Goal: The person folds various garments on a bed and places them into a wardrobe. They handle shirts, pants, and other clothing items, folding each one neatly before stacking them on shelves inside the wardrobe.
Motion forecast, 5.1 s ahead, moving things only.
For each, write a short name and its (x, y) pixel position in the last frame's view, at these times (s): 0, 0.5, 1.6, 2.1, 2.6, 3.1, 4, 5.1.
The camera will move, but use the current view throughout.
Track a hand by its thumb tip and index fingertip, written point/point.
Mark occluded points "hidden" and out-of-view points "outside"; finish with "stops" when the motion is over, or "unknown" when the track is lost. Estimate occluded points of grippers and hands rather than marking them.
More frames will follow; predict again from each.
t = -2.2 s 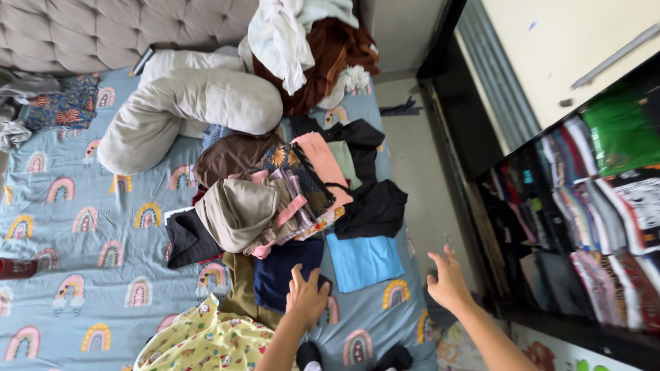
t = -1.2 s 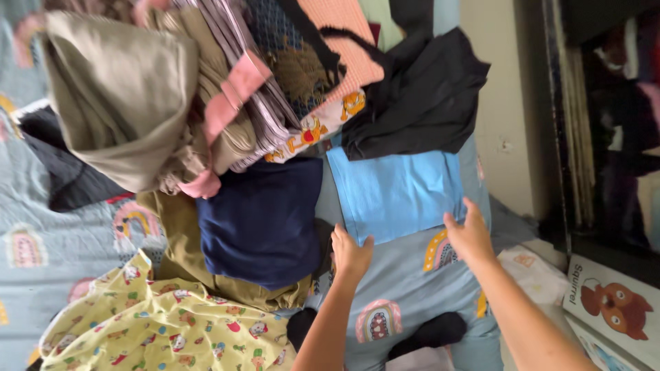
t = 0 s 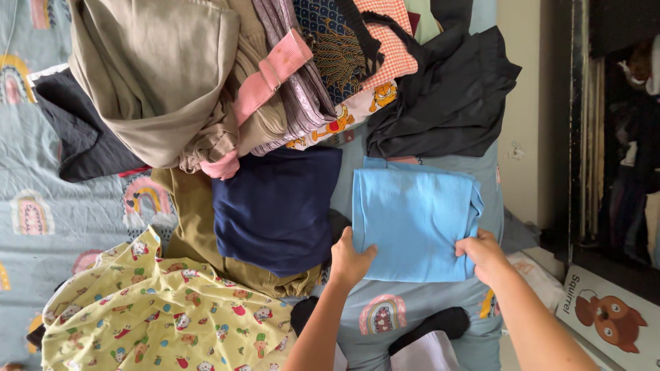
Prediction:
light blue folded garment: (416, 223) (414, 226) (389, 198) stops
navy folded garment: (275, 209) (275, 209) (275, 209) (270, 212) (255, 217) (305, 263) (509, 239) outside
left hand: (373, 246)/(358, 240) (373, 253)/(359, 246) (290, 255)/(266, 238) (248, 240)/(224, 234) (235, 251)/(236, 238) (275, 295)/(280, 268) (455, 296)/(455, 268) outside/(474, 306)
right hand: (460, 249)/(459, 244) (461, 249)/(458, 242) (410, 248)/(408, 225) (312, 237)/(328, 218) (312, 238)/(308, 223) (359, 250)/(349, 257) (549, 247)/(496, 228) outside

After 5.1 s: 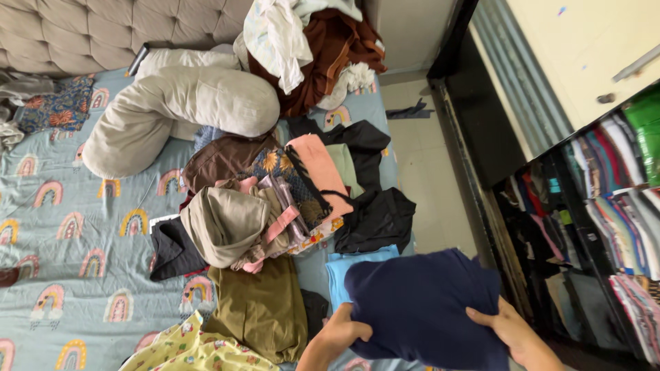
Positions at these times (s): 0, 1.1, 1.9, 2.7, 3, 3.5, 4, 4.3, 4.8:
navy folded garment: (425, 307) (335, 279) stops
mauve pleated garment: (286, 206) (286, 206) (290, 202) (353, 207) (349, 177) (330, 236) (412, 221) (487, 270) (529, 278)
beige ribbed garment: (272, 216) (272, 216) (266, 215) (297, 220) (298, 201) (327, 234) (384, 296) (384, 295) (273, 239)
taupe garment: (225, 225) (227, 233) (219, 220) (207, 197) (224, 220) stops
left hand: (367, 334)/(362, 315) (275, 263)/(246, 233) (217, 244)/(209, 242) (213, 208)/(205, 203) (278, 195)/(293, 206) (295, 226)/(313, 217) (340, 215)/(382, 212) (394, 302)/(373, 229) (276, 241)/(249, 198)
right hand: (467, 308)/(469, 292) (306, 253)/(313, 237) (272, 249)/(299, 239) (341, 242)/(341, 228) (328, 241)/(335, 215) (371, 309)/(368, 273) (440, 290)/(441, 252) (558, 262)/(503, 257) (656, 277)/(574, 258)

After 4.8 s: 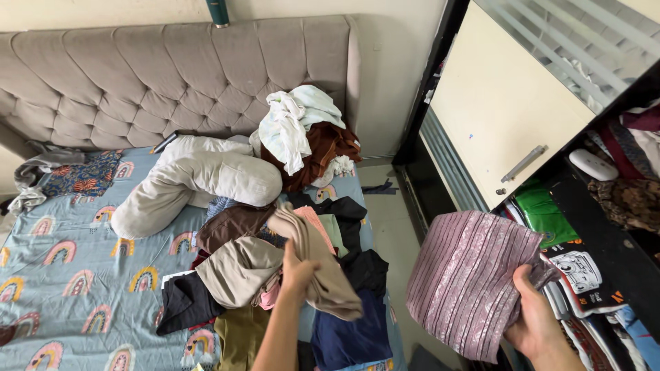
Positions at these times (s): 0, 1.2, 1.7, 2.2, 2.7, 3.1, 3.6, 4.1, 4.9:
mauve pleated garment: (474, 280) (556, 272) (655, 249) outside outside outside outside outside outside
beige ribbed garment: (318, 263) (353, 245) hidden hidden hidden hidden hidden hidden hidden
left hand: (317, 266)/(297, 238) (508, 227)/(503, 212) (579, 202)/(573, 184) (607, 220)/(616, 182) (642, 180)/outside outside outside outside outside
right hand: (523, 267)/(494, 266) (638, 320)/(653, 281) outside outside outside outside outside outside outside

